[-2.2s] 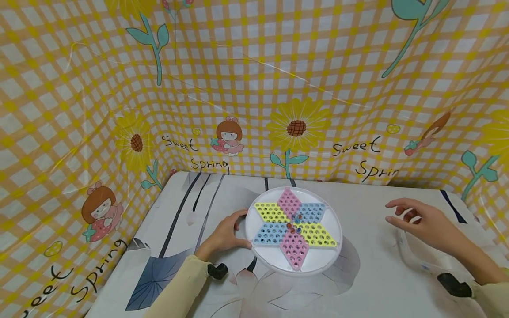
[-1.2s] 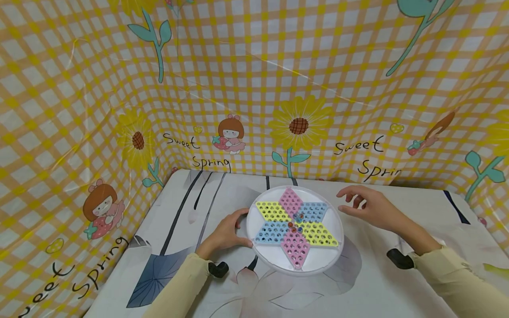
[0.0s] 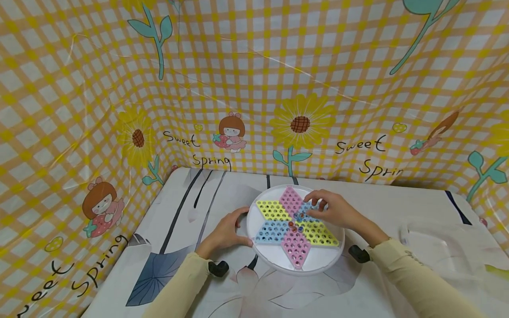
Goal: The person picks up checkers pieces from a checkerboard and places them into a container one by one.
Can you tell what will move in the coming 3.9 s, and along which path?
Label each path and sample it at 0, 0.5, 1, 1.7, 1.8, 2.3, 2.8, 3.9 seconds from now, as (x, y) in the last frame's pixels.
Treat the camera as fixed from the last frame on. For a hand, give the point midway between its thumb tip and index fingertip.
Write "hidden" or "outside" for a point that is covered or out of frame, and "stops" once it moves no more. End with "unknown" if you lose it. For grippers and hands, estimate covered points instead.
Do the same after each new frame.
clear glass marble: (301, 214) (301, 214) (302, 214) (301, 214) (301, 214) (302, 214) (304, 206) (332, 206)
right hand: (319, 208) (313, 214) (313, 215) (314, 215) (314, 215) (314, 215) (316, 208) (344, 208)

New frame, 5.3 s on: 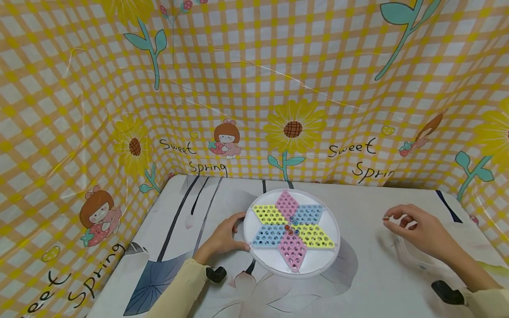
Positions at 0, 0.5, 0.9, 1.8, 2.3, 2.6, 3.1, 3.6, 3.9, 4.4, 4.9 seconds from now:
clear glass marble: (386, 218) (407, 223) (413, 228) (413, 236) (413, 246) (414, 252) hidden hidden hidden hidden hidden
right hand: (396, 219) (416, 225) (420, 229) (421, 238) (420, 235) (420, 232) (419, 232) (418, 229) (414, 222) (403, 216) (386, 210)

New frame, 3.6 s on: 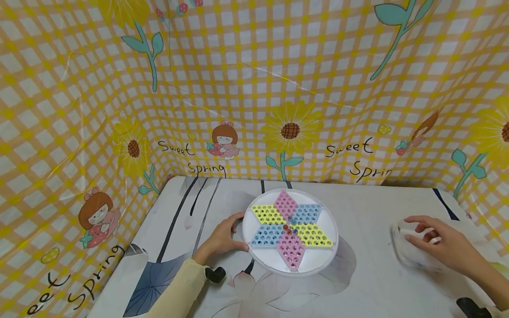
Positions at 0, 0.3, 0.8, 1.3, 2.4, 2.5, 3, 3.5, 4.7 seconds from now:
right hand: (415, 227) (411, 221) (400, 215) (383, 209) (364, 207) (362, 206) (352, 206) (340, 206) (318, 214)

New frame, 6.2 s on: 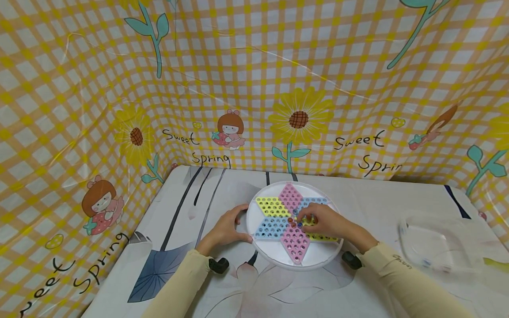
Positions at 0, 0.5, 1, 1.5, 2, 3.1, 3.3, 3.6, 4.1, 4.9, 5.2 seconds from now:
dark blue glass marble: (300, 224) (300, 224) (300, 224) (300, 224) (299, 218) (296, 205) (298, 204) (306, 202) (330, 204) (386, 210) (400, 213)
right hand: (312, 225) (312, 225) (312, 225) (313, 225) (313, 219) (309, 206) (312, 206) (319, 205) (342, 206) (397, 212) (412, 215)

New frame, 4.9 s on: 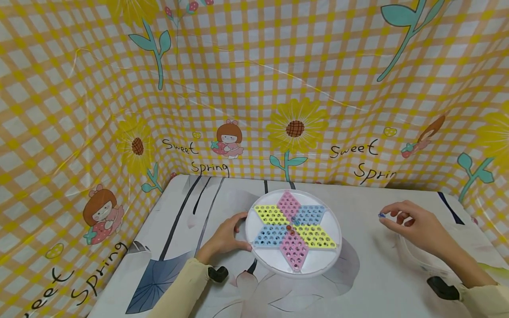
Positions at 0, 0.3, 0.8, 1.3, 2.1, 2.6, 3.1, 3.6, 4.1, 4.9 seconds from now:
dark blue glass marble: (382, 216) (395, 218) (408, 223) (412, 228) (409, 237) (408, 238) hidden hidden hidden hidden
right hand: (392, 217) (406, 219) (418, 224) (421, 229) (417, 236) (416, 237) (416, 234) (414, 231) (411, 218) (391, 208)

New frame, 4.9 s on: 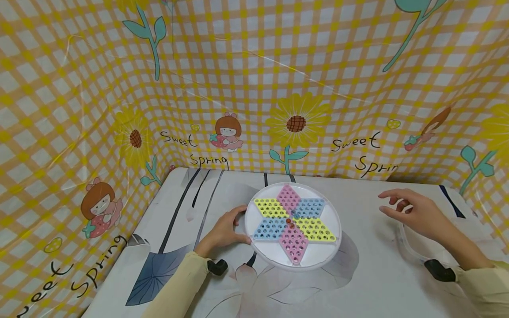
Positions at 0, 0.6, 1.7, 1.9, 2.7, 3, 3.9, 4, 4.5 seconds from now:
right hand: (392, 203) (375, 200) (343, 196) (337, 196) (318, 200) (312, 203) (308, 215) stops

